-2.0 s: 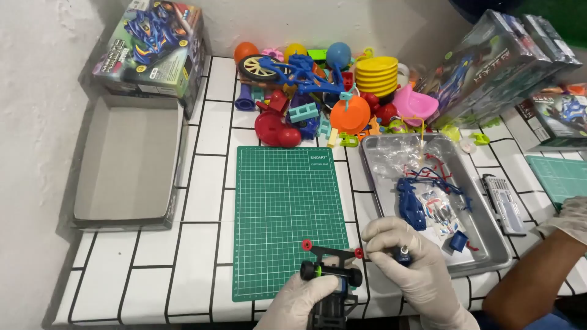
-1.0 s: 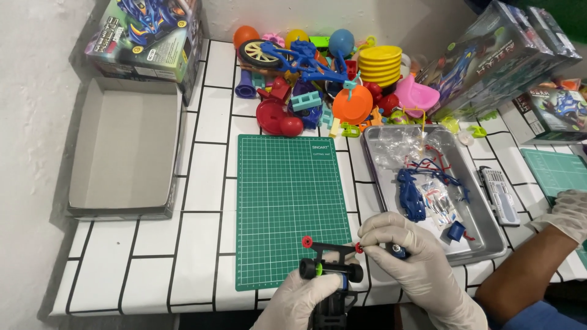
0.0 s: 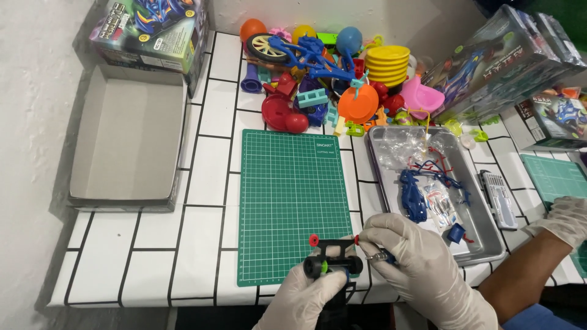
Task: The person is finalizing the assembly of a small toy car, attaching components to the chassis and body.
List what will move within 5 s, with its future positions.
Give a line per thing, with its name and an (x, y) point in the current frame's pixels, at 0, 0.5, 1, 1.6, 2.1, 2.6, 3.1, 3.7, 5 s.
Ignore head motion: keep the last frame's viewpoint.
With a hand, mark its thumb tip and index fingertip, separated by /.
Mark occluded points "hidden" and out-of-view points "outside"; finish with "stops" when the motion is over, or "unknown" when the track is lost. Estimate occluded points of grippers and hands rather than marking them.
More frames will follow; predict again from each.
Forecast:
black toy car chassis with red rollers: (335, 280) (335, 280) (329, 279) (325, 280) (323, 279) (306, 276) (305, 277) (310, 279) (310, 271)
small blue-handled screwdriver: (384, 257) (379, 256) (387, 251) (376, 248) (370, 245) (376, 233) (363, 230) (359, 232) (349, 220)
left hand: (349, 271)/(365, 251) (347, 273)/(365, 252) (341, 268)/(358, 248) (337, 268)/(355, 246) (335, 264)/(353, 246) (313, 257)/(333, 232) (313, 254)/(331, 232) (320, 258)/(336, 238) (318, 247)/(328, 225)
right hand: (366, 244)/(362, 236) (363, 244)/(362, 232) (365, 246)/(360, 222) (359, 242)/(351, 229) (354, 237)/(350, 227) (397, 249)/(356, 204) (369, 245)/(364, 217) (366, 241)/(366, 221) (349, 228)/(362, 221)

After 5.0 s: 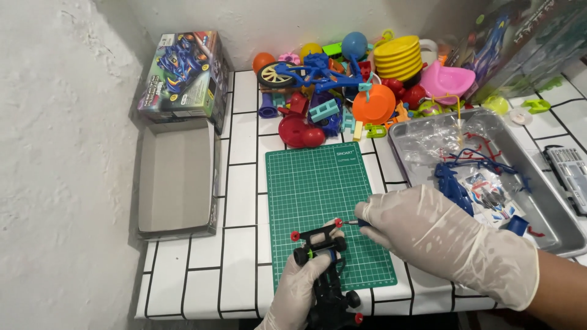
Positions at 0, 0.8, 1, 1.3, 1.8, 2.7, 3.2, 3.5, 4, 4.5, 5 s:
black toy car chassis with red rollers: (327, 276) (327, 280) (323, 277) (324, 274) (324, 276) (322, 272) (321, 269) (322, 268) (317, 264) (307, 259) (323, 257)
small blue-handled screwdriver: (363, 223) (362, 222) (361, 223) (363, 222) (360, 224) (362, 222) (363, 218) (363, 215) (367, 209) (461, 197) (458, 222)
left hand: (330, 252)/(341, 230) (332, 255)/(343, 234) (329, 253)/(341, 231) (329, 251)/(339, 229) (327, 258)/(337, 227) (325, 256)/(329, 219) (323, 251)/(331, 218) (325, 251)/(330, 215) (319, 240)/(331, 219) (318, 230)/(328, 228) (340, 239)/(353, 237)
right hand: (364, 230)/(377, 222) (357, 234)/(379, 228) (361, 233)/(365, 221) (362, 236)/(354, 211) (356, 235)/(355, 224) (352, 231)/(361, 226) (355, 231)/(355, 222) (349, 223)/(358, 234) (349, 209)/(357, 221) (441, 205)/(442, 192) (449, 225)/(443, 217)

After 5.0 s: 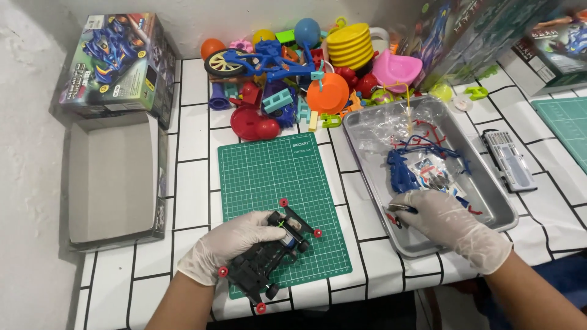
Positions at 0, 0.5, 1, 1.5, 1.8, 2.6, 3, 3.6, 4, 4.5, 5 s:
black toy car chassis with red rollers: (271, 255) (269, 258) (273, 266) (292, 288) (294, 302) (293, 302) (293, 303) (292, 301) (290, 299) (289, 296) (283, 286)
small blue-handled screwdriver: (405, 208) (398, 208) (397, 211) (378, 230) (356, 247) (351, 246) (345, 247) (345, 242) (342, 239) (340, 237) (352, 223)
left hand: (287, 235)/(301, 231) (289, 242)/(301, 230) (293, 250)/(307, 235) (313, 276)/(333, 253) (318, 293)/(336, 268) (315, 292)/(327, 272) (311, 290)/(324, 272) (309, 284)/(321, 260) (308, 279)/(317, 260) (307, 273)/(316, 236) (302, 268)/(318, 241)
right hand: (397, 212)/(392, 204) (392, 214)/(387, 208) (388, 217)/(385, 211) (363, 227)/(356, 226) (342, 243)/(335, 238) (340, 238)/(334, 237) (333, 241)/(336, 237) (335, 240)/(333, 235) (329, 239)/(329, 231) (326, 237)/(330, 228) (371, 236)/(337, 213)

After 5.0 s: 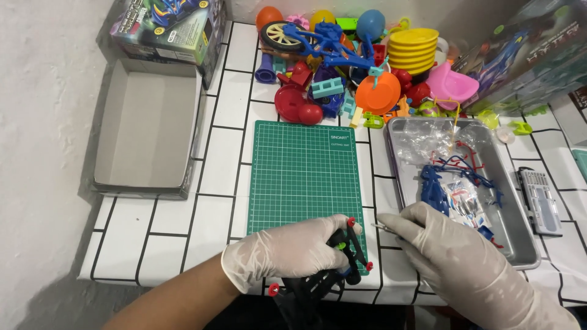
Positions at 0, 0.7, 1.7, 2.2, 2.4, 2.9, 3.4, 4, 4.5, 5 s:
black toy car chassis with red rollers: (319, 279) (325, 286) (322, 287) (320, 288) (321, 290) (322, 291) (322, 292) (319, 290) stops
small blue-handled screwdriver: (393, 231) (387, 236) (376, 235) (379, 236) (380, 235) (376, 236) hidden hidden (370, 235) (368, 234)
left hand: (346, 266)/(360, 242) (353, 274)/(358, 263) (347, 272)/(350, 261) (347, 274)/(354, 252) (349, 273)/(352, 261) (349, 275)/(356, 260) (347, 274)/(356, 249) (343, 275)/(353, 244) (343, 273)/(350, 250) (343, 274)/(347, 231)
right hand: (409, 248)/(379, 217) (406, 246)/(389, 231) (413, 237)/(390, 240) (394, 243)/(381, 228) (392, 240)/(383, 235) (419, 240)/(384, 237) (399, 240)/(377, 241) (385, 234)/(376, 242) (366, 241)/(377, 236) (361, 237)/(378, 236)

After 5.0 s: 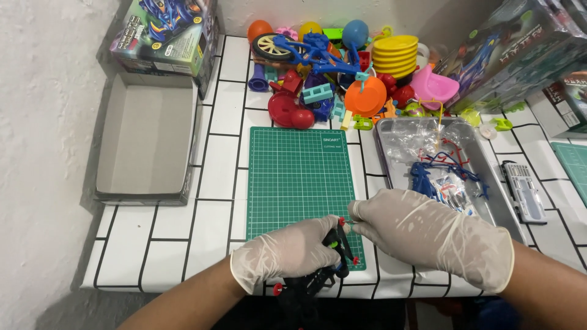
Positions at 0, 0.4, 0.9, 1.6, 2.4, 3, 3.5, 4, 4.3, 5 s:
black toy car chassis with red rollers: (314, 276) (315, 274) (316, 224) (319, 198) (333, 192) (363, 206) (356, 193) (370, 209) (381, 204) (360, 218)
small blue-handled screwdriver: (360, 223) (391, 203) (436, 173) (416, 208) (414, 220) stops
left hand: (338, 261)/(340, 224) (341, 259)/(349, 238) (331, 201)/(332, 189) (316, 178)/(315, 168) (319, 180)/(315, 169) (336, 206)/(348, 200) (347, 207)/(351, 195) (355, 231)/(350, 206) (322, 214)/(326, 188) (365, 199)/(379, 211)
right hand: (353, 228)/(370, 226) (357, 219)/(376, 233) (422, 175)/(414, 183) (413, 209)/(412, 208) (373, 225)/(362, 201) (384, 207)/(377, 202) (380, 218)/(367, 197) (374, 209)/(370, 199) (386, 203)/(381, 196) (361, 214)/(359, 213)

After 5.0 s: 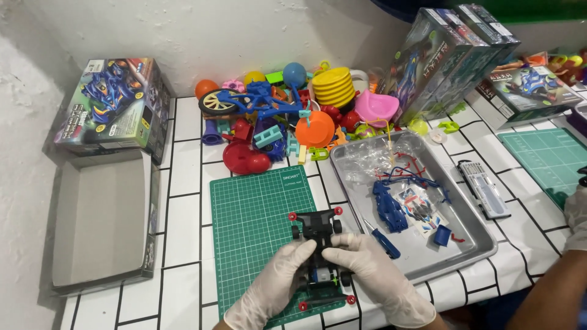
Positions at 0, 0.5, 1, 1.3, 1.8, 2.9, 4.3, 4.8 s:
black toy car chassis with red rollers: (320, 258) (303, 230) (287, 213) (287, 211) (272, 206) (244, 197) (244, 201) (247, 205)
blue toy car body shell: (389, 207) (385, 202) (385, 203) (386, 205) (327, 197) (261, 186) (248, 195) (247, 201)
left hand: (315, 240)/(337, 246) (290, 205)/(318, 208) (274, 194)/(294, 188) (272, 197)/(298, 191) (256, 191)/(287, 194) (228, 187)/(252, 180) (241, 190)/(261, 182) (235, 188)/(259, 181)
right hand: (321, 252)/(320, 250) (376, 214)/(383, 202) (381, 222)/(396, 197) (382, 220)/(398, 195) (328, 218)/(336, 176) (263, 203)/(268, 171) (253, 215)/(255, 183) (260, 230)/(248, 189)

